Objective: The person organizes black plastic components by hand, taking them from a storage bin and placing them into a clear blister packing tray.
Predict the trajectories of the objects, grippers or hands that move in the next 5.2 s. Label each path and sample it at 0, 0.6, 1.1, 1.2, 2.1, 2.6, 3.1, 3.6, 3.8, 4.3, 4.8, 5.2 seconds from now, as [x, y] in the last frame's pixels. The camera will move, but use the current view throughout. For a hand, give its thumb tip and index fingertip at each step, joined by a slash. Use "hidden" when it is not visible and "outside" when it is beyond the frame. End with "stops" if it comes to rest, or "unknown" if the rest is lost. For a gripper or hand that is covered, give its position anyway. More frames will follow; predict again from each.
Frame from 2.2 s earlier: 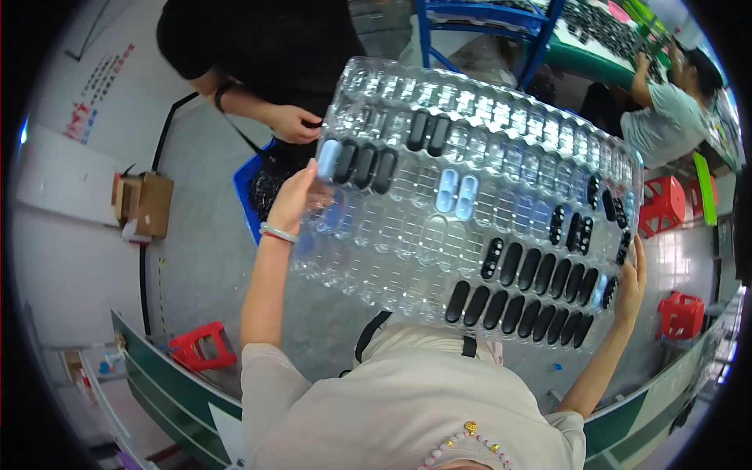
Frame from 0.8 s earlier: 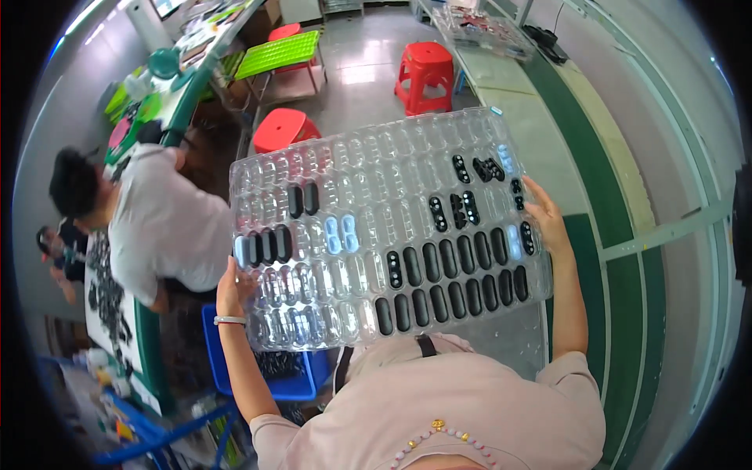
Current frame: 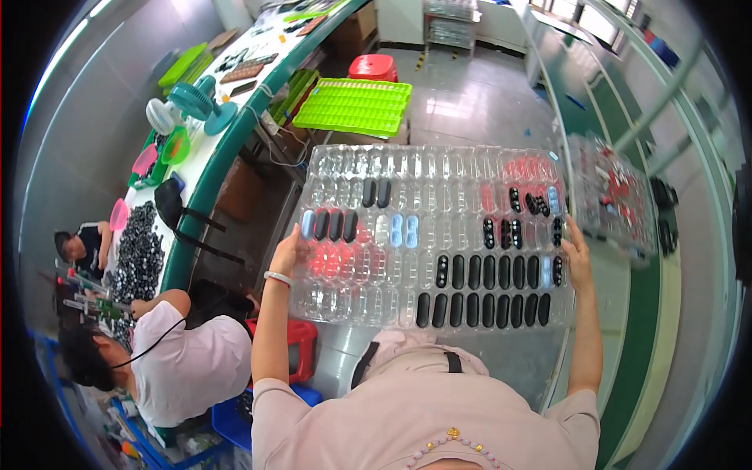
red plastic stool: [372, 68] [372, 68] [372, 68] [372, 68] [372, 68] [372, 68] [355, 76] [384, 62] [385, 40] [355, 56] stops
black oval plastic component: [442, 271] [412, 118] [398, 86] [390, 88] [351, 102] [348, 111] stops
black oval plastic component: [558, 271] [483, 93] [420, 53] [401, 53] [314, 81] [308, 93] stops
black oval plastic component: [489, 233] [429, 84] [389, 65] [376, 69] [325, 101] [322, 111] stops
black oval plastic component: [557, 231] [469, 71] [402, 46] [384, 49] [303, 88] [299, 100] stops
black oval plastic component: [505, 234] [438, 80] [393, 60] [379, 64] [321, 97] [317, 107] stops
black oval plastic component: [517, 234] [445, 79] [395, 58] [380, 61] [317, 95] [313, 107] stops
black oval plastic component: [515, 200] [434, 61] [380, 53] [364, 59] [306, 104] [303, 116] stops
stuck-together pair of black components: [537, 204] [447, 57] [387, 45] [369, 50] [301, 95] [298, 108] stops
left hand: [295, 225]/[308, 239] [309, 125]/[319, 137] [338, 145]/[349, 149] [350, 157]/[360, 159] [402, 150]/[402, 149] [412, 161]/[408, 164] [436, 152]/[449, 166] [390, 91]/[394, 101] [364, 5]/[364, 13] outside outside outside
right hand: [567, 248]/[572, 219] [485, 90]/[483, 84] [411, 48]/[402, 47] [391, 50]/[381, 49] [302, 92]/[294, 97] [296, 102]/[288, 103] [350, 93]/[341, 91] [385, 71]/[383, 70] [381, 54]/[383, 57] [263, 4]/[259, 8] [221, 63]/[221, 62] [227, 59]/[222, 60]

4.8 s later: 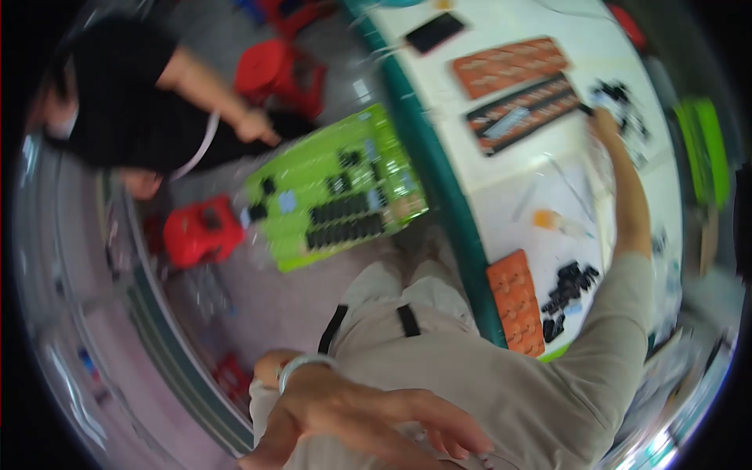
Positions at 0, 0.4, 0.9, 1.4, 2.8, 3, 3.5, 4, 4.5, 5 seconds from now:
black oval plastic component: [314, 216] [314, 216] [314, 216] [313, 215] [229, 219] [213, 241] [259, 285] [308, 317] [291, 264] [280, 238]
left hand: [230, 454]/outside [205, 429]/outside [339, 240]/[338, 242] [320, 219]/[316, 222] [232, 239]/[241, 220] [231, 249]/[230, 229] [267, 284]/[254, 254] [293, 316]/[323, 246] [282, 260]/[300, 206] [284, 220]/[286, 234]
right hand: [590, 117]/[594, 119] [591, 130]/[595, 123] [444, 109]/[442, 90] [391, 217]/[398, 211] [257, 231]/[237, 202] [236, 254]/[221, 196] [285, 303]/[288, 231] [358, 313]/[336, 331] [407, 200]/[412, 184] [383, 199]/[387, 197]

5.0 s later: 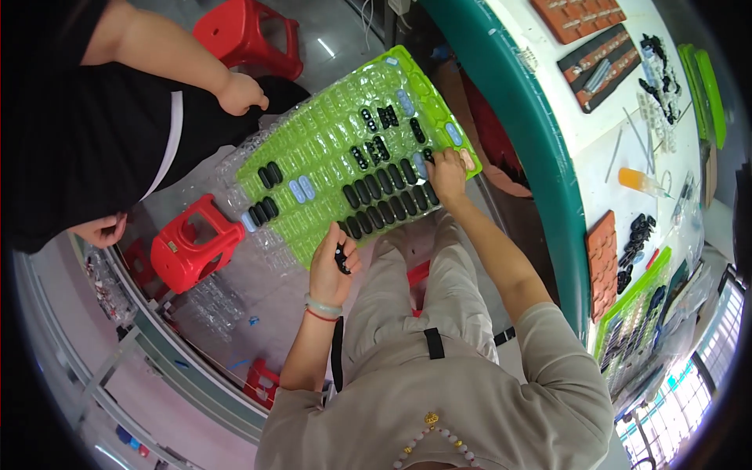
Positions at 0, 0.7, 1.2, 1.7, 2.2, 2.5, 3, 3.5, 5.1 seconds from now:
black oval plastic component: [342, 258] [402, 178] [386, 179] [408, 177] [632, 264] [671, 320] [645, 331] [601, 348] [565, 346]
black oval plastic component: [429, 156] [429, 162] [410, 166] [504, 171] hidden hidden hidden hidden outside
left hand: [331, 226]/[340, 244] [419, 166]/[416, 164] [400, 171]/[399, 167] [433, 174]/[432, 164] [647, 286]/[645, 244] [673, 351]/[682, 293] [673, 338]/[656, 316] [632, 277]/[660, 299] [582, 331]/[616, 264]
right hand: [432, 163]/[436, 159] [434, 168]/[437, 164] [407, 187]/[417, 166] [489, 208]/[492, 181] [614, 325]/[650, 277] [637, 367]/[674, 334] [665, 347]/[666, 329] [668, 345]/[665, 332] [583, 347]/[574, 336]

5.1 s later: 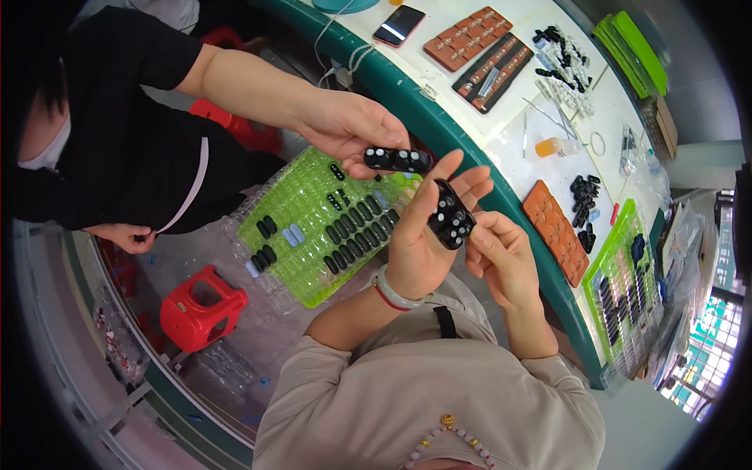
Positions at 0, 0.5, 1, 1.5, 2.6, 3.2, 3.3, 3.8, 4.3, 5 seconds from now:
black oval plastic component: [444, 214] [387, 213] [402, 235] [428, 217] [440, 239] [453, 255] [453, 255] [460, 264] [441, 232] [382, 255]
black oval plastic component: [457, 226] [408, 231] [418, 216] [443, 215] [468, 241] [475, 241] [476, 241] [476, 235] [471, 211] [379, 239]
black oval plastic component: hidden [399, 177] [449, 177] [475, 181] [489, 229] [497, 232] [498, 233] [498, 225] [484, 221] [381, 232]
left hand: [433, 188]/[455, 159] [408, 199]/[412, 180] [366, 178]/[439, 172] [445, 246]/[439, 166] [452, 284]/[449, 216] [466, 294]/[456, 187] [466, 295]/[455, 194] [468, 285]/[431, 255] [415, 199]/[430, 215] [383, 229]/[388, 227]
right hand: [480, 228]/[471, 225] [408, 204]/[418, 170] [465, 205]/[477, 174] [485, 213]/[503, 188] [465, 278]/[486, 251] [490, 269]/[502, 252] [491, 269]/[502, 252] [500, 258]/[507, 245] [512, 220]/[494, 210] [395, 250]/[392, 230]

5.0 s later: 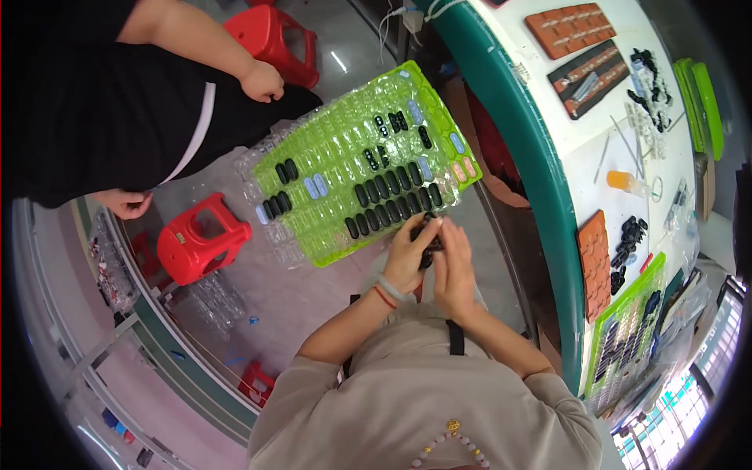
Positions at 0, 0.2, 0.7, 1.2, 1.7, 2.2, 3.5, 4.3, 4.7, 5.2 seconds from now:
black oval plastic component: [424, 253] [397, 231] [357, 171] [365, 165] [359, 170] [359, 173] [599, 152] stops
black oval plastic component: [425, 233] [400, 221] [358, 170] [366, 164] [360, 168] [363, 172] [600, 150] stops
black oval plastic component: [430, 226] [401, 217] [358, 172] [366, 165] [360, 171] [357, 175] [596, 156] stops
black oval plastic component: [424, 136] [424, 136] [424, 138] [410, 152] [378, 155] [384, 155] [606, 154] stops
black oval plastic component: [370, 159] [370, 159] [370, 159] [370, 156] [370, 157] [371, 158] [602, 149] stops
black oval plastic component: [383, 156] [383, 156] [383, 156] [383, 156] [380, 157] [378, 155] [605, 156] stops
left hand: [433, 223]/[439, 220] [395, 205]/[399, 205] [372, 166]/[357, 161] [375, 161]/[361, 154] [371, 166]/[360, 159] [376, 166]/[366, 163] [614, 132]/[606, 122] [390, 128]/[378, 126] [388, 131]/[375, 136] [386, 133]/[373, 127]
right hand: [442, 253]/[445, 228] [413, 217]/[414, 199] [424, 147]/[432, 138] [408, 160]/[413, 155] [382, 164]/[385, 151] [387, 159]/[385, 148] [593, 163]/[601, 161] [401, 130]/[406, 113] [394, 131]/[401, 116] [419, 129]/[416, 125]

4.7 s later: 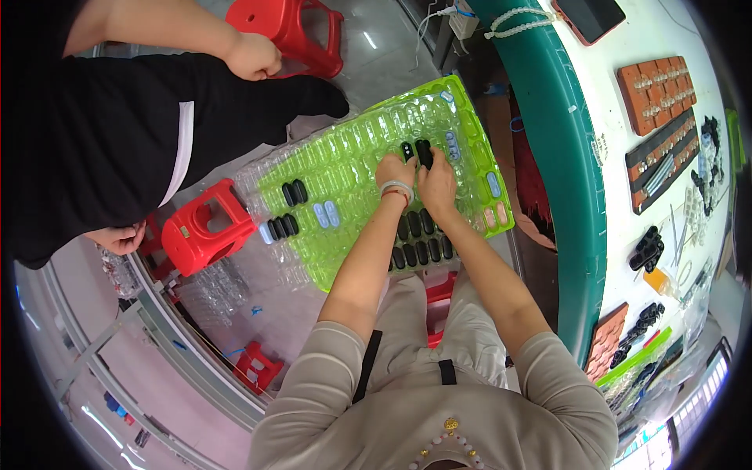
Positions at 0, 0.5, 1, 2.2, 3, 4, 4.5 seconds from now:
black oval plastic component: [407, 150] [406, 152] [409, 150] [401, 149] [630, 245] stops
stuck-together pair of black components: [424, 154] [441, 166] [571, 300] [628, 284] [632, 276] stops
black oval plastic component: hidden hidden hidden hidden [725, 222] [725, 189] [730, 183]
left hand: [415, 159]/[399, 161] [413, 162]/[397, 153] [408, 154]/[404, 144] [408, 151]/[387, 145] [629, 245]/[636, 227] [708, 170]/[710, 162] [728, 173]/[722, 160]
right hand: [423, 164]/[433, 147] [454, 173]/[450, 164] [562, 338]/[588, 299] [614, 296]/[634, 291] [712, 243]/[714, 237] [715, 183]/[720, 181] [714, 180]/[712, 169]

